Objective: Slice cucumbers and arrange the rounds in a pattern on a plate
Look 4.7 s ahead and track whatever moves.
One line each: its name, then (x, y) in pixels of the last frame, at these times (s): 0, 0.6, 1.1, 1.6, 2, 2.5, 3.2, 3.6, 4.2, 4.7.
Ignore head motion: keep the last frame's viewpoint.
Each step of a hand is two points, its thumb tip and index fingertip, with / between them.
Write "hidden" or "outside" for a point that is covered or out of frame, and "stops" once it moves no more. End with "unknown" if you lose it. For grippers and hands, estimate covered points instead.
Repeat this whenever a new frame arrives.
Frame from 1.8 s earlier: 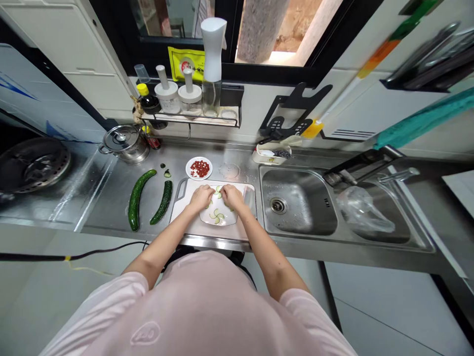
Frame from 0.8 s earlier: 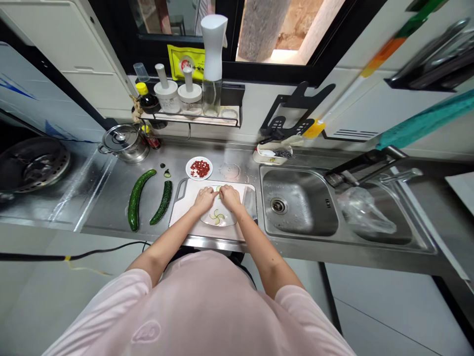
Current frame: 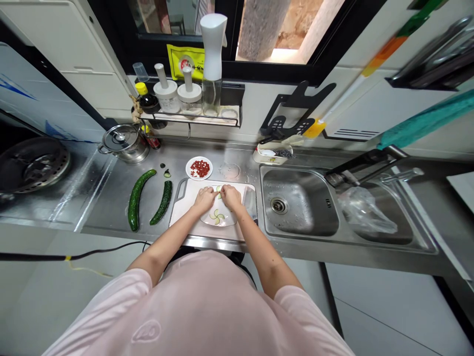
left hand: (215, 197)/(219, 194) (215, 196)/(219, 193) (210, 194)/(213, 192) (197, 190)/(200, 187) (188, 178)/(190, 175) (189, 173)/(192, 170) (191, 173)/(195, 172) (191, 173)/(193, 172) (195, 172)/(195, 172) (199, 168)/(200, 166)
right hand: (222, 191)/(222, 191) (223, 191)/(222, 191) (229, 189)/(228, 189) (233, 203)/(231, 204) (235, 213)/(233, 215) stops

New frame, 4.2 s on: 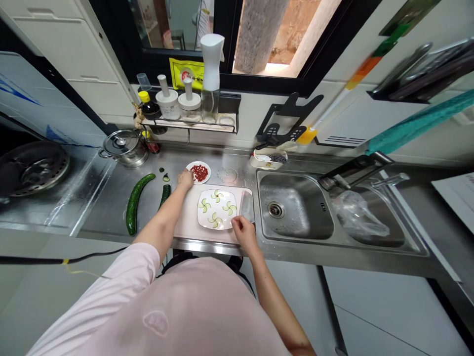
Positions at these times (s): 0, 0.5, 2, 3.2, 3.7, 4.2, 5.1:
small white garlic piece: hidden (195, 172) (220, 198) (228, 208) stops
left hand: (194, 176)/(193, 176) (198, 172)/(198, 170) (223, 200)/(223, 193) (223, 213)/(226, 210) stops
right hand: (234, 220)/(233, 223) (232, 218)/(231, 220) (225, 202)/(224, 203) (233, 207)/(232, 208) stops

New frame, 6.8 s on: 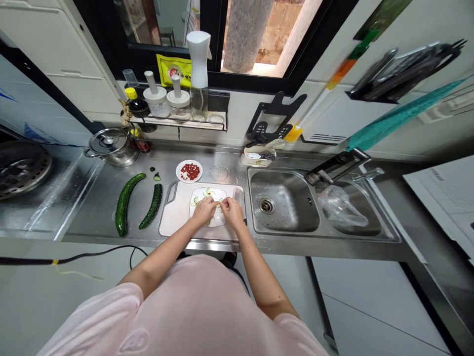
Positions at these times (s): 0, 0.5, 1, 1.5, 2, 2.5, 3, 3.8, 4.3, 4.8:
small white garlic piece: hidden hidden hidden hidden (189, 172) (200, 182) (208, 190) (209, 195) (212, 204) (207, 216)
left hand: (215, 206)/(220, 203) (187, 184)/(189, 181) (185, 176)/(184, 176) (186, 176)/(186, 176) (191, 173)/(191, 173) (203, 181)/(202, 181) (208, 193)/(206, 192) (208, 197)/(208, 197) (203, 201)/(204, 200) (200, 216)/(203, 214)
right hand: (222, 204)/(223, 205) (224, 210)/(224, 212) (225, 212)/(225, 213) (227, 212)/(227, 213) (228, 211)/(227, 213) (218, 198)/(218, 200) (213, 193)/(212, 194) (213, 196)/(212, 198) (214, 205)/(213, 207) (211, 217)/(211, 220)

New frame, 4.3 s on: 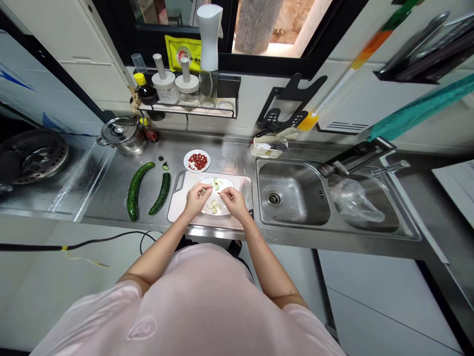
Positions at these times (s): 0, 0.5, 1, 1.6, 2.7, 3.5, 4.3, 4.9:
small white garlic piece: (220, 193) (214, 205) stops
left hand: (211, 190)/(212, 189) (208, 205)/(210, 203) (208, 210)/(213, 207) (209, 210)/(214, 208) (209, 209)/(214, 208) (195, 176)/(196, 175) (199, 168)/(203, 167) (200, 168)/(202, 168)
right hand: (221, 194)/(221, 196) (218, 206)/(218, 209) (216, 206)/(217, 209) (217, 206)/(218, 208) (218, 206)/(219, 207) (223, 203)/(224, 206) stops

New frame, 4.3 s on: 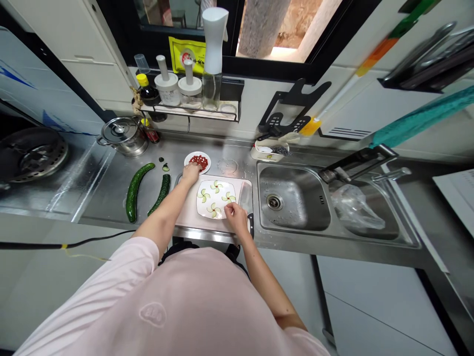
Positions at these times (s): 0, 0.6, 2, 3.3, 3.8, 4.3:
small white garlic piece: hidden hidden hidden (196, 167) (197, 169) (205, 176)
left hand: (199, 170)/(203, 169) (200, 170)/(202, 170) (196, 168)/(196, 167) (197, 167)/(196, 164) (200, 170)/(199, 167) (209, 181)/(206, 174)
right hand: (227, 207)/(226, 210) (226, 208)/(226, 211) (228, 208)/(227, 210) (225, 205)/(224, 208) (223, 202)/(222, 204) (220, 189)/(218, 189)

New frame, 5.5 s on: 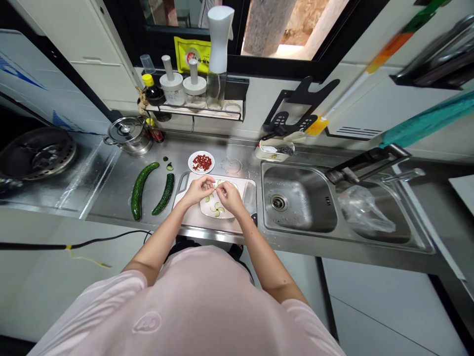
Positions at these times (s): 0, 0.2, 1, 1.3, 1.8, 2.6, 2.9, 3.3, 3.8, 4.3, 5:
small white garlic piece: (215, 187) (214, 187) (212, 188) (212, 189) (210, 193) stops
left hand: (215, 191)/(215, 182) (215, 191)/(214, 182) (212, 190)/(211, 182) (207, 187)/(206, 181) (200, 191)/(200, 186) (204, 193)/(202, 185) stops
right hand: (219, 189)/(217, 191) (218, 189)/(216, 191) (215, 190)/(214, 192) (215, 190)/(214, 191) (212, 193)/(211, 195) stops

